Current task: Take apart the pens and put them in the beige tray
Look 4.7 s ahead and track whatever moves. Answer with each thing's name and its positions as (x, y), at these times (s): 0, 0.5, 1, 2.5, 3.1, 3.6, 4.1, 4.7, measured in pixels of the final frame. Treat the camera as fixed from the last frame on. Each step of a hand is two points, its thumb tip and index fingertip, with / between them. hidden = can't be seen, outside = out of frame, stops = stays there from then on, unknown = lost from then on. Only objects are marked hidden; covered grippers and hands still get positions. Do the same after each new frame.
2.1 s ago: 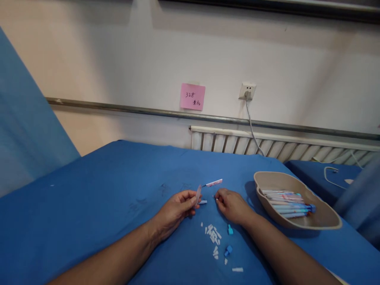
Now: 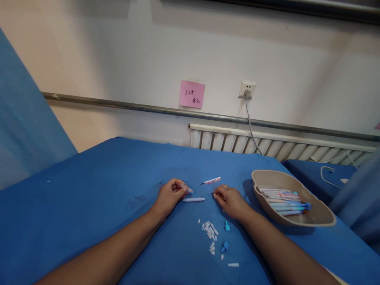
white pen refill: (210, 180) (210, 180) (214, 178) (204, 199) (201, 213) (219, 204) stops
white pen refill: (213, 194) (213, 193) (220, 192) hidden (229, 220) stops
left hand: (189, 188)/(184, 187) (189, 193)/(188, 193) (212, 179)/(210, 178) (199, 190)/(200, 193) (198, 207)/(193, 213) (188, 206)/(192, 199) (190, 203)/(194, 200) (191, 205)/(197, 204)
right hand: (215, 196)/(214, 197) (215, 195)/(214, 196) (216, 193)/(214, 194) (211, 194)/(210, 199) (208, 209)/(209, 216) (223, 199)/(223, 204) stops

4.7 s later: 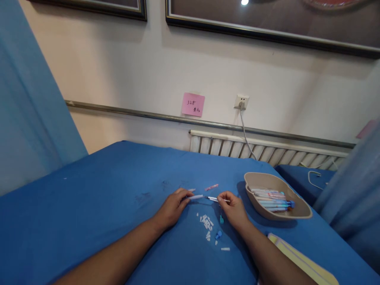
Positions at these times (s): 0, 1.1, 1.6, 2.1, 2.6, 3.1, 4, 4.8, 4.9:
pale blue lower pen barrel: (195, 197) (197, 202) (199, 207) (202, 214) (199, 198) (198, 196) (203, 206) stops
white pen refill: (216, 199) (211, 202) (213, 205) (215, 208) (207, 188) (206, 186) (214, 198) stops
turquoise upper pen barrel: hidden hidden hidden hidden (227, 207) (223, 206) (225, 193) stops
left hand: (191, 200)/(196, 199) (194, 204)/(199, 201) (200, 210)/(201, 202) (202, 219)/(207, 215) (201, 205)/(200, 204) (200, 202)/(198, 202) (204, 212)/(204, 211) stops
right hand: (218, 198)/(218, 202) (216, 200)/(214, 202) (212, 206)/(205, 202) (223, 202)/(212, 192) (230, 189)/(230, 191) (227, 209)/(224, 208) (228, 191)/(227, 188) (225, 192)/(225, 196) (224, 193)/(224, 197)

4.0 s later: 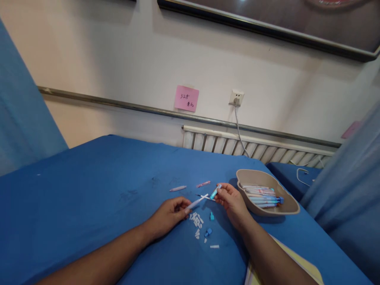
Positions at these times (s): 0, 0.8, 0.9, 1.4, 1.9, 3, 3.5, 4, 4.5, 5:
pale blue lower pen barrel: (193, 204) (193, 204) (193, 204) (191, 207) (193, 208) (191, 208) (193, 211) (184, 194) (187, 196) (191, 207)
turquoise upper pen barrel: (216, 192) (218, 193) (217, 194) (208, 203) (207, 204) (207, 204) (206, 207) (192, 181) (196, 185) (204, 199)
white pen plunger: (214, 246) (214, 246) (214, 246) (214, 246) (214, 246) (214, 246) (214, 246) (214, 246) (214, 218) (214, 195)
left hand: (193, 212)/(193, 210) (193, 211)/(193, 209) (193, 211)/(194, 210) (191, 210)/(194, 209) (192, 205)/(190, 209) (191, 202)/(190, 204) (193, 207)/(192, 211) (187, 198)/(187, 197) (189, 203)/(186, 199) (194, 211)/(191, 209)
right hand: (218, 189)/(218, 186) (216, 190)/(216, 194) (215, 191)/(215, 195) (204, 204)/(203, 204) (202, 206)/(201, 206) (203, 206)/(201, 207) (202, 208)/(201, 207) (218, 224)/(220, 224) (218, 245)/(216, 249) (217, 196)/(217, 197)

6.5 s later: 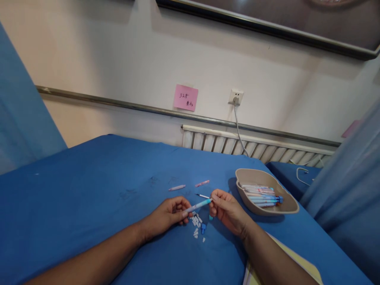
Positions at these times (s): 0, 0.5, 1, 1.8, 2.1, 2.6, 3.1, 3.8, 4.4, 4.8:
pale blue lower pen barrel: (191, 209) (191, 209) (192, 209) (191, 205) (191, 205) (191, 206) (191, 208) (190, 204) (189, 202) (191, 204)
turquoise upper pen barrel: (204, 203) (205, 203) (206, 203) (203, 199) (203, 199) (205, 200) (204, 202) (201, 196) (199, 193) (203, 197)
white pen plunger: (212, 199) (212, 201) (213, 200) (218, 188) (212, 192) (213, 197) (212, 199) (208, 192) (207, 188) (210, 193)
blue pen topper: (203, 228) (203, 228) (203, 228) (203, 228) (203, 228) (203, 228) (203, 228) (203, 228) (209, 208) (216, 189)
left hand: (193, 213)/(191, 212) (193, 213)/(192, 212) (192, 214)/(192, 212) (192, 210)/(190, 209) (192, 210)/(190, 209) (193, 211)/(191, 210) (192, 212)/(191, 211) (191, 209)/(190, 207) (189, 208)/(189, 204) (191, 209)/(190, 207)
right hand: (214, 197)/(213, 201) (213, 198)/(213, 203) (214, 196)/(213, 202) (222, 186)/(220, 188) (213, 193)/(212, 194) (216, 195)/(216, 201) (211, 197)/(216, 201) (210, 198)/(212, 203) (207, 210)/(206, 207) (218, 190)/(217, 185)

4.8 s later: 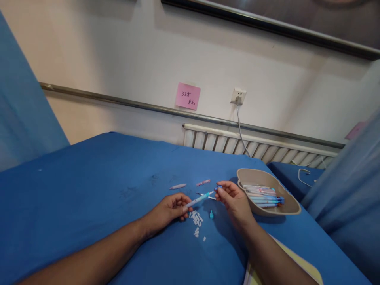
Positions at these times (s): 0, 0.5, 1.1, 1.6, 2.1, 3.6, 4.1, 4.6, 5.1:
pale blue lower pen barrel: (192, 203) (192, 204) (193, 204) (206, 183) (257, 174) (257, 191) (260, 191) hidden hidden
turquoise upper pen barrel: (204, 196) (204, 198) (205, 197) (216, 175) (271, 170) (272, 190) (276, 191) hidden hidden
blue pen topper: (218, 188) (214, 193) (214, 192) (221, 170) (279, 166) (280, 191) (280, 198) stops
left hand: (192, 208)/(191, 206) (193, 210)/(191, 206) (194, 210)/(195, 207) (210, 190)/(208, 192) (258, 179)/(255, 180) (258, 187)/(258, 184) (256, 181)/(256, 178) (162, 181)/(164, 177) (178, 188)/(179, 186)
right hand: (219, 189)/(219, 185) (215, 194)/(214, 189) (205, 205)/(209, 187) (195, 221)/(197, 217) (197, 224)/(195, 220) unknown

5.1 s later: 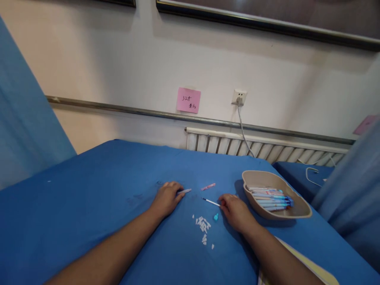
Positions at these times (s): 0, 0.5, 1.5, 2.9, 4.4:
translucent pink lower pen barrel: (184, 192) (188, 193) (193, 202) (194, 198) (194, 205)
white pen refill: (213, 203) (217, 202) (211, 202) (203, 189) (208, 201)
pink patterned upper pen barrel: (208, 187) (208, 187) (208, 187) (210, 190) (223, 202)
left hand: (184, 193)/(185, 191) (189, 193)/(191, 193) (196, 204)/(201, 205) (199, 198)/(200, 200) (201, 208)/(202, 206)
right hand: (224, 206)/(220, 203) (224, 205)/(220, 207) (220, 204)/(216, 206) (213, 197)/(208, 189) (222, 201)/(220, 203)

